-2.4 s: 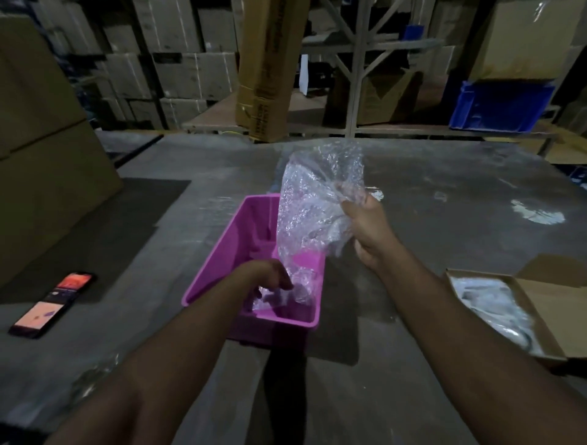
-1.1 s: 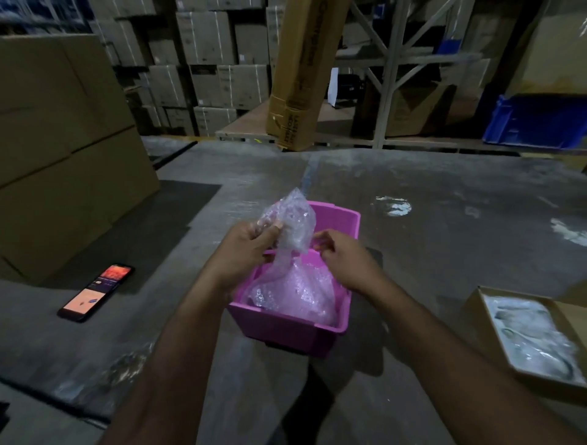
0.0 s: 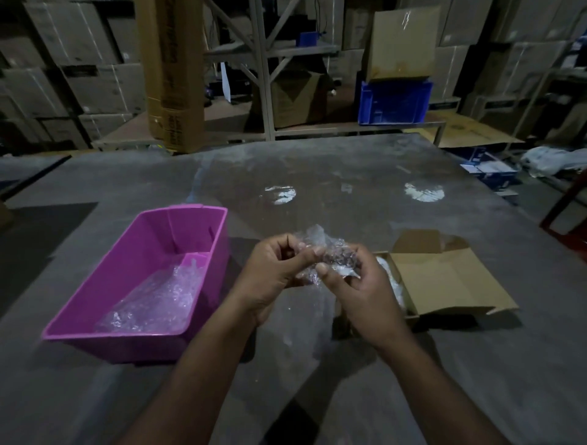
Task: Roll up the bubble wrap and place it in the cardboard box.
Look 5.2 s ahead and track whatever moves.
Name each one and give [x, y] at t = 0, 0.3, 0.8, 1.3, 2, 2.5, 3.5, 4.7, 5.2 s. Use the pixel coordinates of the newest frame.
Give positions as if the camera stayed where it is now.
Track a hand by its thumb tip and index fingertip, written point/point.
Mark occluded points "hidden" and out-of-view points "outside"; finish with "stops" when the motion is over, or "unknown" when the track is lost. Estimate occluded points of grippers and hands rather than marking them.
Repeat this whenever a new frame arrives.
smaller clear bubble wrap sheet: [326, 261] [331, 285] [375, 326] [339, 306] [354, 297] [355, 299] [356, 300] [361, 276] [362, 285]
left hand: [325, 251]/[309, 255] [296, 247]/[293, 241] [351, 282]/[329, 236] [281, 257]/[270, 265] [320, 278]/[316, 266] [313, 275]/[326, 269] [326, 271]/[334, 273] [332, 274]/[335, 270] [314, 263]/[332, 266]
right hand: [318, 264]/[324, 256] [376, 247]/[371, 247] [338, 251]/[336, 234] [382, 281]/[401, 272] [394, 274]/[392, 266] [400, 279]/[384, 270] [385, 287]/[378, 270] [387, 271]/[386, 272] [394, 264]/[384, 263]

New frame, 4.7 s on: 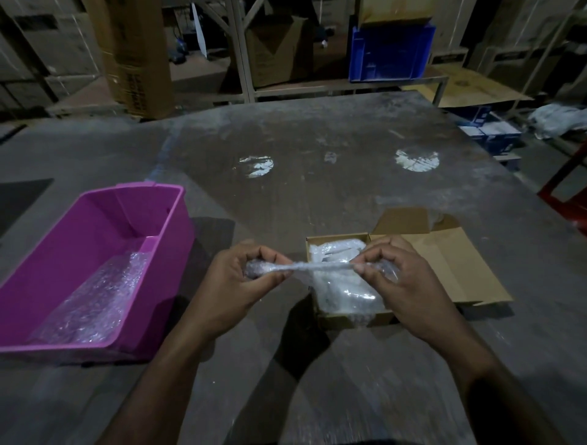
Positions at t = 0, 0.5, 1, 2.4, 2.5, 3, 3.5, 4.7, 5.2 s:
smaller clear bubble wrap sheet: [323, 273] [324, 283] [318, 268] [324, 272] [326, 270] [338, 262] [344, 285] [359, 296] [360, 295]
left hand: [288, 272]/[289, 268] [269, 257]/[289, 261] [285, 266]/[285, 261] [293, 292]/[316, 291] [302, 289]/[320, 281] [332, 255]/[332, 235] [325, 286]/[312, 255] [346, 304]/[345, 299] [339, 296]/[344, 294]
right hand: [355, 266]/[354, 267] [364, 257]/[351, 257] [354, 260]/[352, 263] [342, 263]/[337, 253] [344, 256]/[343, 250] [330, 280]/[342, 267] [357, 288]/[360, 281] [384, 294]/[376, 292] [390, 293]/[381, 293]

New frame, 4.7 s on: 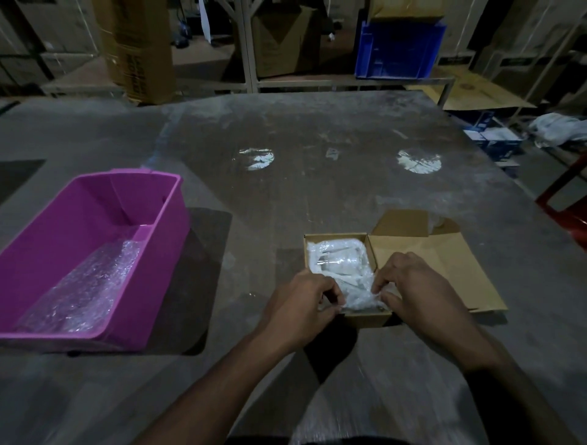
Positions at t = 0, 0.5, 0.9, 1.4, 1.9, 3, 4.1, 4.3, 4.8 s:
smaller clear bubble wrap sheet: [356, 297] [357, 296] [348, 280] [349, 280] [354, 301] [352, 300] [346, 303] stops
left hand: [342, 305]/[342, 299] [335, 297]/[340, 294] [353, 277]/[312, 237] [322, 275]/[327, 255] [331, 309]/[342, 293] [338, 299]/[325, 307] [327, 305]/[330, 307] [324, 310]/[333, 308] [322, 308]/[333, 305]
right hand: [381, 297]/[373, 294] [387, 296]/[378, 295] [364, 279]/[373, 278] [383, 278]/[374, 267] [387, 299]/[376, 305] [379, 286]/[370, 273] [379, 302]/[358, 300] [379, 309]/[360, 309] [380, 307]/[365, 309]

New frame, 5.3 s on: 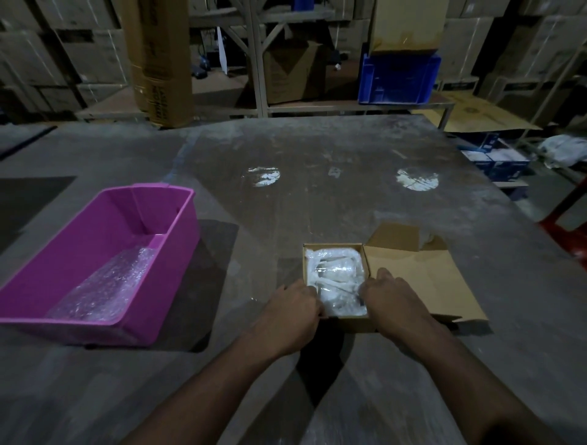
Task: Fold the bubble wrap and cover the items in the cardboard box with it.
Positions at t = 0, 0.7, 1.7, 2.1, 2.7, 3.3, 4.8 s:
larger clear bubble wrap sheet: [105, 287] [105, 287] [122, 271] [131, 273] [97, 222] [200, 202] [323, 254]
left hand: [317, 308]/[321, 310] [291, 309]/[300, 310] [33, 295]/[50, 283] [36, 295]/[49, 283] outside/[39, 202] [159, 187]/[181, 184] [246, 219]/[254, 224]
right hand: [375, 300]/[364, 294] [326, 289]/[313, 283] [125, 296]/[133, 300] [129, 296]/[135, 297] [135, 258]/[124, 252] [199, 262]/[196, 236] [349, 224]/[353, 223]

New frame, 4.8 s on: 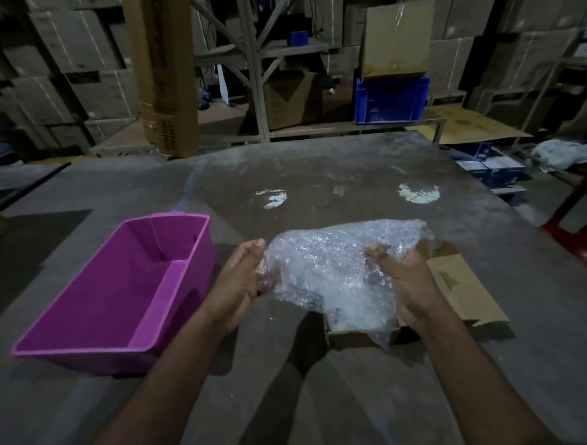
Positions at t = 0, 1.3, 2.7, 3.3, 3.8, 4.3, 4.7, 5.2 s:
larger clear bubble wrap sheet: [341, 271] [355, 255] [335, 272] [334, 264] [340, 258] [342, 271] [360, 250] [358, 266]
left hand: [268, 243]/[273, 246] [293, 247]/[314, 252] [298, 261]/[284, 224] [302, 255]/[302, 234] [288, 257]/[281, 229] [314, 278]/[314, 248] [312, 251]/[320, 241] [318, 248]/[305, 239]
right hand: [364, 242]/[366, 240] [374, 237]/[370, 233] [381, 254]/[408, 228] [376, 261]/[376, 232] [385, 264]/[385, 237] [378, 273]/[378, 241] [386, 282]/[395, 255] [397, 320]/[386, 293]

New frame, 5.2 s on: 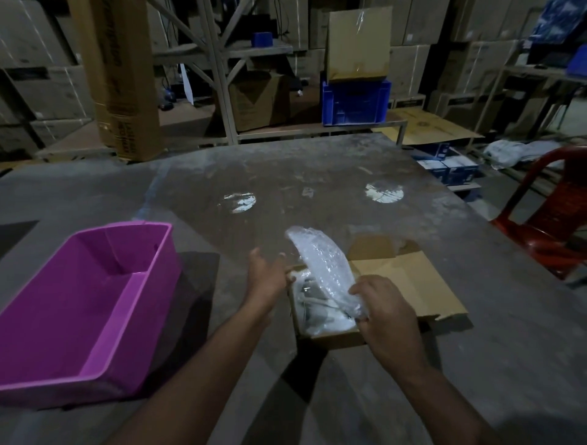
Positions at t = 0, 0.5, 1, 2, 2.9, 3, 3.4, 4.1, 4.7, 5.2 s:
larger clear bubble wrap sheet: [326, 269] [316, 278] [309, 280] [326, 269] [322, 284] [322, 285] [323, 283] [322, 284] stops
left hand: [286, 252]/[272, 245] [295, 256]/[313, 273] [307, 267]/[313, 268] [316, 251]/[314, 254] [313, 327]/[310, 297] [313, 328]/[310, 303] [308, 328]/[318, 324] [306, 330]/[307, 322] [306, 324]/[309, 316] [303, 275]/[316, 269]
right hand: [364, 321]/[353, 295] [331, 328]/[315, 300] [313, 270]/[317, 271] [334, 271]/[347, 255] [338, 319]/[333, 284] [338, 324]/[335, 290] [344, 331]/[337, 332] [342, 322]/[340, 325] [332, 289]/[328, 283] [316, 295]/[308, 279]

